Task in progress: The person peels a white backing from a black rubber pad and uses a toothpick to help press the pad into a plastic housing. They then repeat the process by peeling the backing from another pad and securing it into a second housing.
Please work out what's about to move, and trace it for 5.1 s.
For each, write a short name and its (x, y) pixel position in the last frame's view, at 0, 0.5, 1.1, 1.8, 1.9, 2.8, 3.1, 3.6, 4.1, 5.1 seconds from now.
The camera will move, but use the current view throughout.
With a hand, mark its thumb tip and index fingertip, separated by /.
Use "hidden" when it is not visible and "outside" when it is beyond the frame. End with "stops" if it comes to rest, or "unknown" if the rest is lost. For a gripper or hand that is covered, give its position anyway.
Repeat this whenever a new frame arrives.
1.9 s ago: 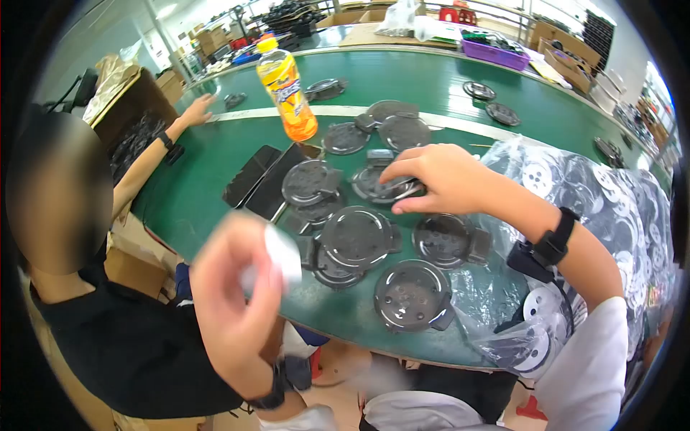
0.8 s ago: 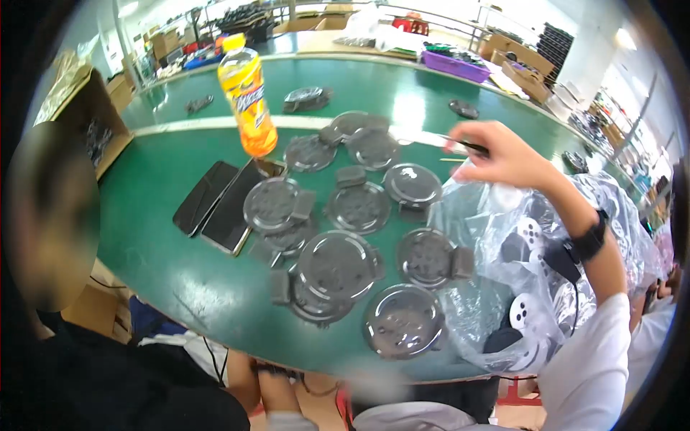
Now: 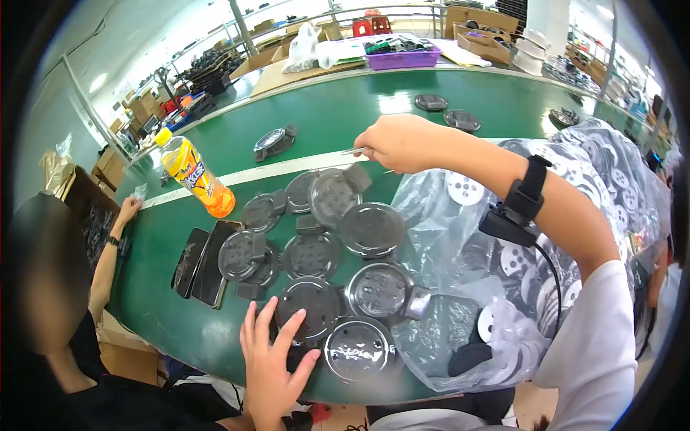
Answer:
metal tweezers: (360, 151) (302, 193) (525, 279) (585, 331) (583, 328) hidden hidden hidden hidden (578, 269)
clear plastic bag of pads: (501, 248) (501, 248) (526, 254) (527, 271) (527, 273) (537, 260) (535, 259) (521, 259) stops
left hand: (318, 354)/(301, 317) (319, 345)/(294, 301) (469, 330)/(478, 310) (514, 356)/(539, 279) (512, 350)/(525, 268) (549, 352)/(557, 275) (566, 353)/(566, 296) (562, 347)/(554, 328) (508, 312)/(510, 254) (455, 295)/(458, 243)
right hand: (370, 154)/(367, 154) (297, 217)/(320, 198) (546, 299)/(532, 282) (575, 347)/(583, 314) (575, 344)/(582, 310) (627, 286)/(639, 278) (630, 282)/(636, 283) (627, 279)/(636, 279) (639, 266)/(648, 253) (569, 279)/(570, 251)

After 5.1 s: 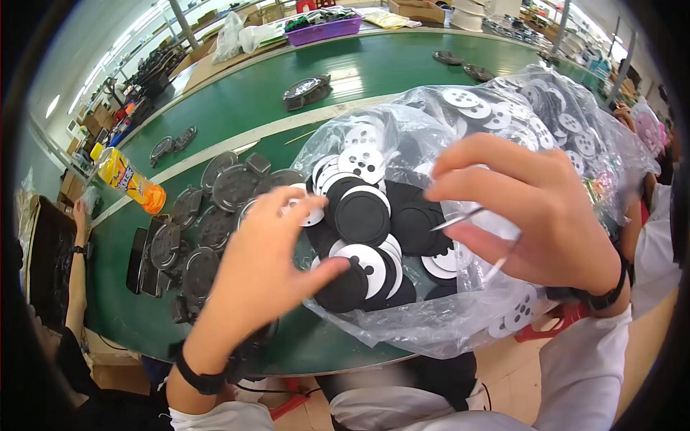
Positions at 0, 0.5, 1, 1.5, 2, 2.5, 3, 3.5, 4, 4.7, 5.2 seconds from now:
metal tweezers: (474, 219) (315, 191) (356, 192) (360, 182) (337, 179) (329, 206) (321, 198) (342, 215) (342, 187) (331, 218) (342, 222)
clear plastic bag of pads: (442, 215) (422, 224) (409, 213) stops
black rubber pad: (305, 205) (305, 205) (305, 205) (297, 210) (271, 178) (286, 204) (290, 203) (304, 211) (286, 234) (296, 243) (300, 249)
white backing with five holes: (305, 205) (305, 205) (305, 205) (297, 210) (271, 178) (286, 205) (290, 204) (304, 211) (286, 235) (295, 249) (300, 256)
left hand: (333, 258)/(322, 200) (352, 331)/(343, 323) (273, 240)/(270, 189) (295, 232)/(296, 184) (248, 163)/(251, 154) (251, 191)/(258, 176) (258, 195)/(283, 152) (273, 195)/(304, 171) (291, 215)/(268, 190) (300, 229)/(273, 205) (305, 233)/(285, 209)
right hand: (466, 233)/(454, 195) (322, 205)/(326, 182) (353, 210)/(345, 186) (359, 206)/(343, 178) (344, 193)/(320, 140) (330, 239)/(319, 213) (330, 206)/(319, 223) (326, 239)/(323, 228) (338, 194)/(331, 204) (335, 212)/(342, 238) (347, 218)/(360, 235)

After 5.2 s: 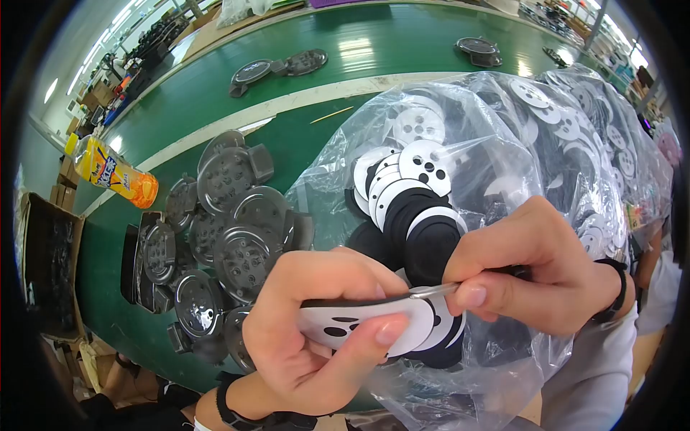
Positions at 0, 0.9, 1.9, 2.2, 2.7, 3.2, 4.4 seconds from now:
metal tweezers: (442, 289) (452, 342) (472, 275) (436, 281) (433, 276) (426, 270) (435, 287)
black rubber pad: (364, 312) (378, 344) (342, 291) (344, 295) (348, 296) (358, 278) (386, 282)
white backing with five holes: (364, 324) (360, 349) (340, 298) (341, 302) (344, 303) (355, 290) (380, 312)
left hand: (389, 312)/(356, 276) (398, 358)/(396, 331) (373, 294)/(321, 258) (376, 304)/(312, 259) (387, 303)/(329, 251) (304, 278)/(366, 226) (334, 266)/(396, 231)
right hand: (461, 294)/(461, 304) (475, 332)/(478, 347) (454, 296)/(475, 241) (448, 306)/(461, 259) (459, 281)/(465, 260) (475, 263)/(474, 245) (434, 331)/(426, 330)

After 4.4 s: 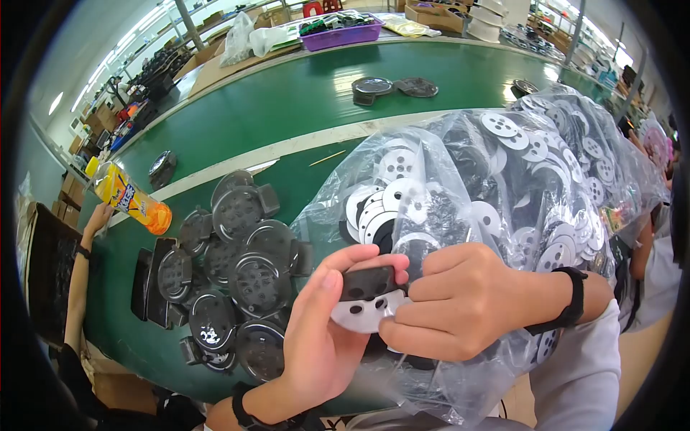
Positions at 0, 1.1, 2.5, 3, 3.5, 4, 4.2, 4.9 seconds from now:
metal tweezers: (405, 289) (298, 145) hidden hidden hidden hidden hidden hidden
black rubber pad: (367, 283) (187, 218) (221, 221) (483, 382) (659, 305) (625, 317) (615, 302) (602, 304)
white backing with five holes: (367, 312) (302, 185) (323, 183) stops
toothpick packet: hidden hidden (651, 232) (623, 218) (669, 258) (662, 286) (645, 270) (626, 294)
left hand: (329, 270)/(374, 248) (155, 212)/(177, 177) (194, 205)/(212, 171) (462, 389)/(504, 335) unknown
right hand: (408, 324)/(400, 321) (305, 171)/(310, 156) (554, 151)/(543, 130) (636, 204)/(637, 209) (666, 252)/(672, 243) (653, 256)/(665, 252) (654, 258)/(654, 250) (625, 303)/(627, 296)

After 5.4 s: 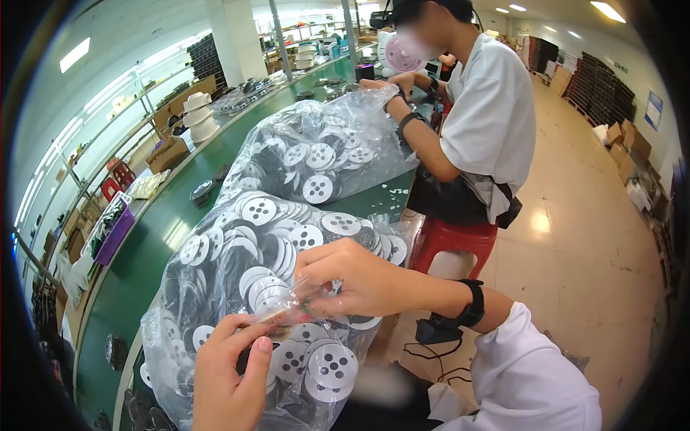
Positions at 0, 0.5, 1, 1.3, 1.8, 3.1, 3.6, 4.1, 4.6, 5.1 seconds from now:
black rubber pad: (248, 358) (245, 360) (246, 357) (237, 346) (245, 338) (291, 172) hidden hidden outside outside
toothpick packet: (287, 312) (282, 307) (282, 312) (271, 301) (267, 273) (342, 179) hidden hidden hidden hidden
wooden toothpick: hidden hidden hidden hidden (278, 213) (404, 202) (103, 323) (125, 365) (122, 386) (120, 414)
wooden toothpick: hidden hidden hidden hidden (292, 224) (409, 210) (97, 345) (132, 379) (135, 386) (135, 386)
left hand: (271, 342)/(278, 330) (262, 344)/(270, 330) (263, 347)/(271, 340) (254, 332)/(266, 323) (258, 323)/(272, 316) (283, 150)/(295, 157) unknown
right hand: (310, 309)/(302, 297) (308, 289)/(289, 286) (290, 309)/(276, 300) (288, 271)/(284, 269) (323, 183)/(314, 187) (426, 183)/(420, 189) (85, 289)/(100, 299) (123, 364)/(131, 362) (116, 375)/(121, 373) (122, 422)/(130, 422)

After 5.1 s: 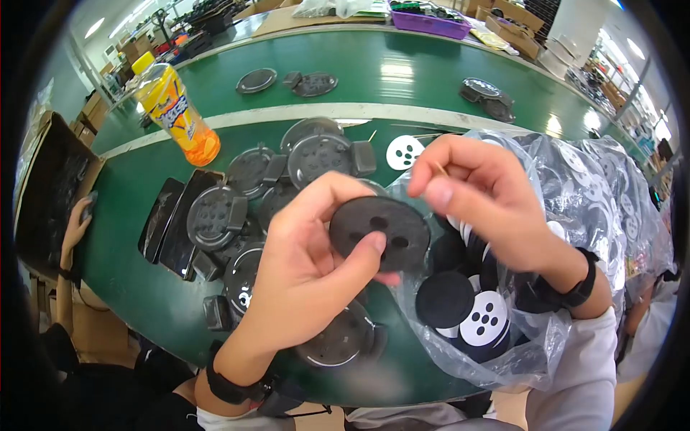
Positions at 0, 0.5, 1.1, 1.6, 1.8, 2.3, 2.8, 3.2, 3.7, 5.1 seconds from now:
black rubber pad: (379, 234) (393, 267) (405, 274) (443, 276) (449, 305) (484, 211) (481, 208) (453, 269) (426, 260) (411, 258)
wooden toothpick: (440, 169) (431, 219) (420, 242) (451, 224) (452, 248) (462, 235) (472, 222) (481, 211) (450, 216) (466, 217)
smoky round plastic housing: hidden hidden hidden hidden hidden (349, 251) (339, 204) (364, 266) (380, 268) (380, 265)
left hand: (378, 234)/(373, 198) (397, 258)/(421, 244) (399, 281)/(412, 263) (385, 291)/(409, 278) (397, 303)/(413, 284) (374, 283)/(361, 210) (366, 217)/(337, 134) (322, 254)/(392, 158) (332, 237)/(403, 160) (349, 242)/(404, 161)
right hand: (431, 185)/(416, 191) (428, 257)/(408, 247) (453, 285)/(381, 257) (476, 275)/(416, 241) (489, 305)/(415, 270) (532, 200)/(438, 189) (541, 211)/(428, 188) (501, 326)/(432, 216) (471, 263)/(414, 216) (446, 316)/(418, 216)

